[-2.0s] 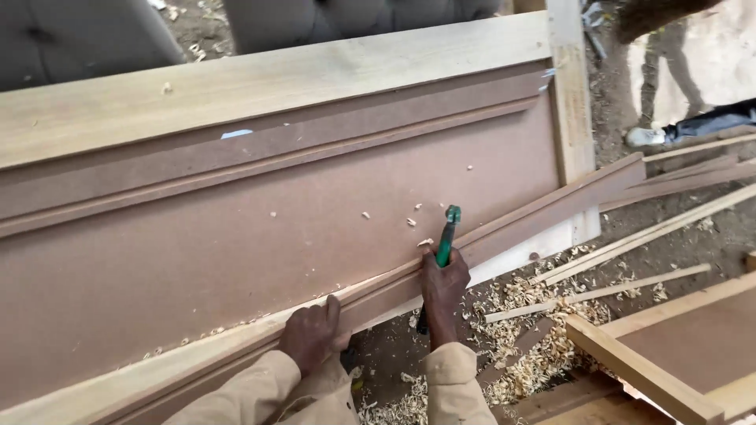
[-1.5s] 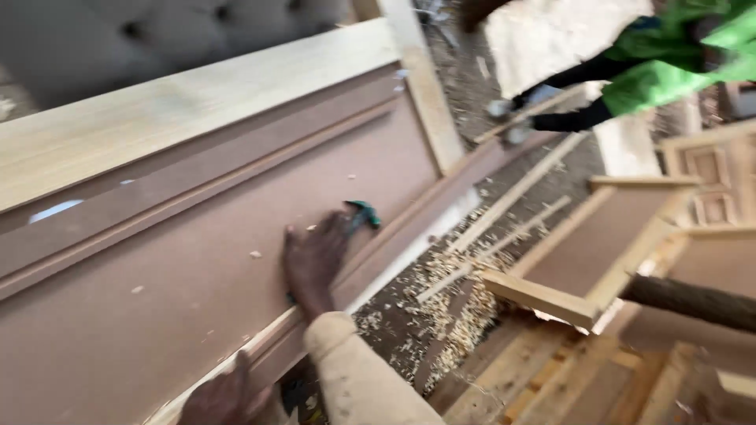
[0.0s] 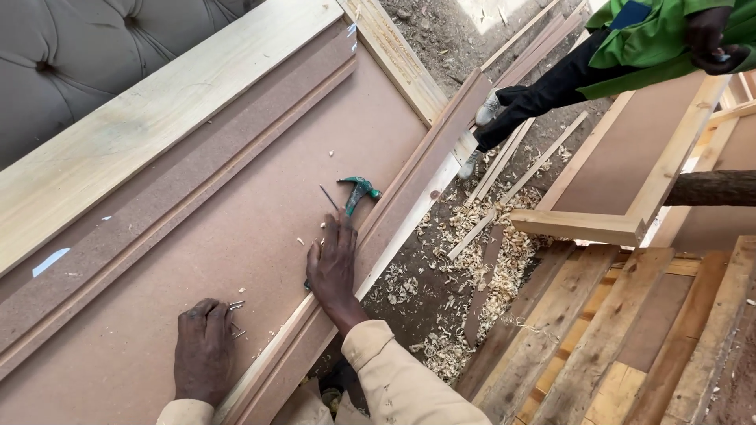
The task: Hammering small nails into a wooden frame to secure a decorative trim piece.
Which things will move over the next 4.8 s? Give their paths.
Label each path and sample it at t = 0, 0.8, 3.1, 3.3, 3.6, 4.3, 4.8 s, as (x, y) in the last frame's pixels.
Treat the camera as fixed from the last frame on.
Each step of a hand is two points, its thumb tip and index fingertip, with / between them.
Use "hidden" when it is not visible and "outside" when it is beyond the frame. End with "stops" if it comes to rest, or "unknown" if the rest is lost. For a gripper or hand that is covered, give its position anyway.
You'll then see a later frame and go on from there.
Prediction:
green claw hammer: (346, 215) (314, 285) stops
left hand: (229, 315)/(224, 304) (195, 314)/(196, 312) unknown
right hand: (318, 242)/(326, 216) (316, 254)/(324, 251) (405, 342)/(392, 307) (471, 372)/(464, 359) outside outside outside

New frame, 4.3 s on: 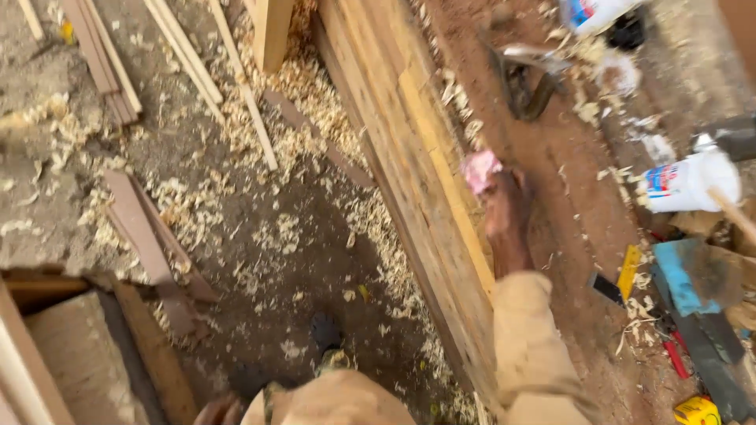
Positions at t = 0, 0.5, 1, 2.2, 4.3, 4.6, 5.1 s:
crumpled pink packet: (481, 170) (398, 336) hidden hidden hidden hidden hidden
left hand: (265, 366)/(267, 366) (361, 379)/(359, 385) unknown
right hand: (487, 171)/(488, 168) (397, 328)/(402, 329) (362, 380)/(366, 381) (402, 413)/(401, 422) outside outside outside

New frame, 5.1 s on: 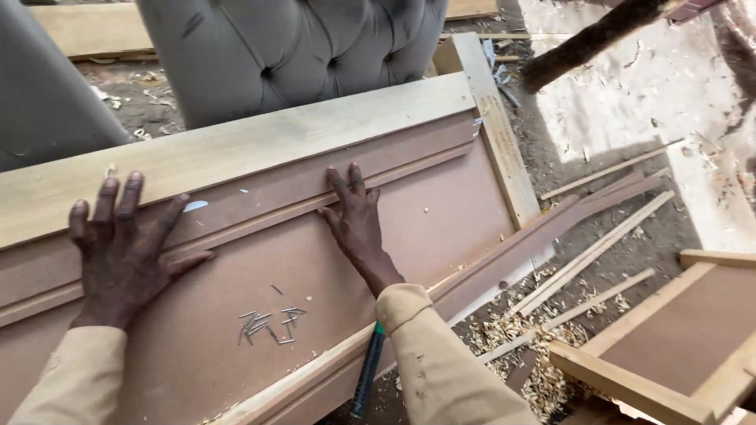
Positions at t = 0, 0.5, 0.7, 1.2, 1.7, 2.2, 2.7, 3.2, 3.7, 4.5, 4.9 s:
green claw hammer: (373, 348) (373, 348) (373, 348) (390, 336) (353, 300) (288, 248) (288, 236) (291, 264) (279, 242) (323, 242) (280, 228)
mitred brown trim strip with glue spots: (219, 216) (186, 220) (152, 229) (117, 239) stops
small steel nail: hidden hidden hidden hidden (228, 235) (231, 218) (234, 203) (234, 210) (234, 210) (234, 210) hidden
left hand: (212, 254)/(182, 195) (204, 241)/(169, 179) (202, 236)/(176, 199) (263, 305)/(266, 314) (223, 242)/(222, 241) (224, 207)/(227, 210) (231, 209)/(228, 206) (236, 256)/(189, 156) (234, 244)/(211, 162) (231, 246)/(209, 170) (232, 240)/(213, 160)
right hand: (321, 209)/(329, 169) (346, 233)/(355, 211) (364, 352)/(386, 347) (378, 373)/(382, 373) (347, 342)/(344, 339) (282, 276)/(290, 289) (281, 262)/(280, 282) (291, 300)/(284, 310) (280, 280)/(281, 288) (307, 289)/(295, 294) (285, 258)/(289, 275)

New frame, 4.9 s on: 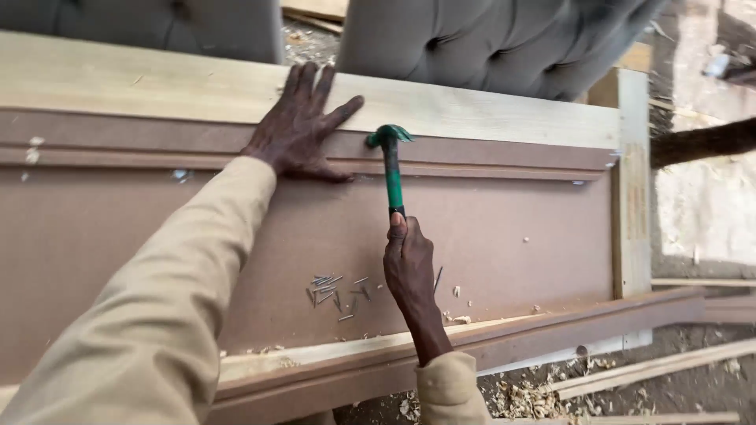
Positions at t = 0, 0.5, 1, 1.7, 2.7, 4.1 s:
green claw hammer: (393, 189) (396, 201) (424, 196) (435, 202) (268, 206) (297, 213)
left hand: (351, 182)/(364, 98) (350, 191)/(361, 104) (349, 154)/(331, 112) (301, 301)/(298, 294) (191, 143)/(197, 143) (165, 138)/(171, 135)
right hand: (400, 216)/(390, 237) (399, 228)/(400, 246) (432, 216)/(406, 238) (438, 224)/(407, 240) (272, 247)/(279, 262) (291, 252)/(299, 266)

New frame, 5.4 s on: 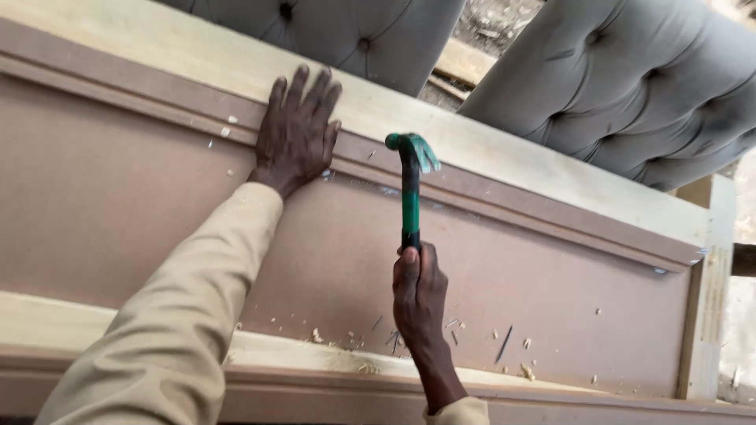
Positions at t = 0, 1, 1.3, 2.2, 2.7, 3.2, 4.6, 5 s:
green claw hammer: (410, 210) (410, 203) (426, 207) (475, 299) (471, 312) (442, 314) (202, 144) (163, 134)
left hand: (340, 123)/(338, 82) (337, 115)/(335, 73) (339, 115)/(339, 75) (336, 141)/(347, 132) (371, 335)/(361, 337) (256, 193)/(273, 186) (147, 112)/(118, 66) (147, 115)/(60, 64)
right hand: (412, 250)/(398, 257) (411, 242)/(405, 254) (423, 247)/(414, 254) (463, 321)/(439, 343) (457, 331)/(443, 357) (420, 345)/(414, 359) (204, 199)/(209, 151) (171, 200)/(168, 147)

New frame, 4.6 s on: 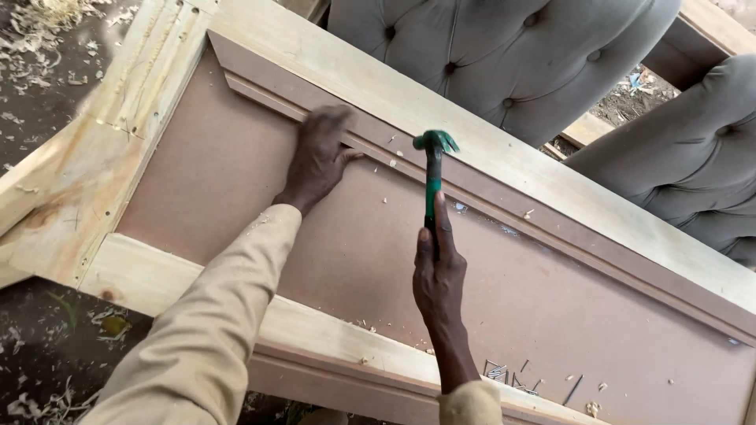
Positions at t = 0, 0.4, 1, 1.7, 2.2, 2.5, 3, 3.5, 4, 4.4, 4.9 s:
green claw hammer: (433, 192) (426, 187) (408, 175) (431, 194) (458, 217) (552, 358) outside (526, 364) (340, 227) (195, 99) (201, 93)
left hand: (364, 150)/(353, 114) (360, 152)/(315, 108) (361, 149)/(317, 109) (360, 150)/(314, 107) (366, 153)/(321, 111) (376, 160)/(360, 134) (520, 362)/(524, 364) (416, 264)/(445, 254) (195, 65)/(204, 71) (194, 61)/(200, 70) (198, 69)/(200, 75)
right hand: (427, 235)/(437, 198) (418, 236)/(431, 198) (405, 215)/(410, 181) (414, 237)/(436, 212) (453, 259)/(466, 230) (541, 392)/(561, 370) outside (520, 397)/(536, 374) (344, 270)/(354, 231) (226, 157)/(209, 114) (222, 142)/(209, 104)

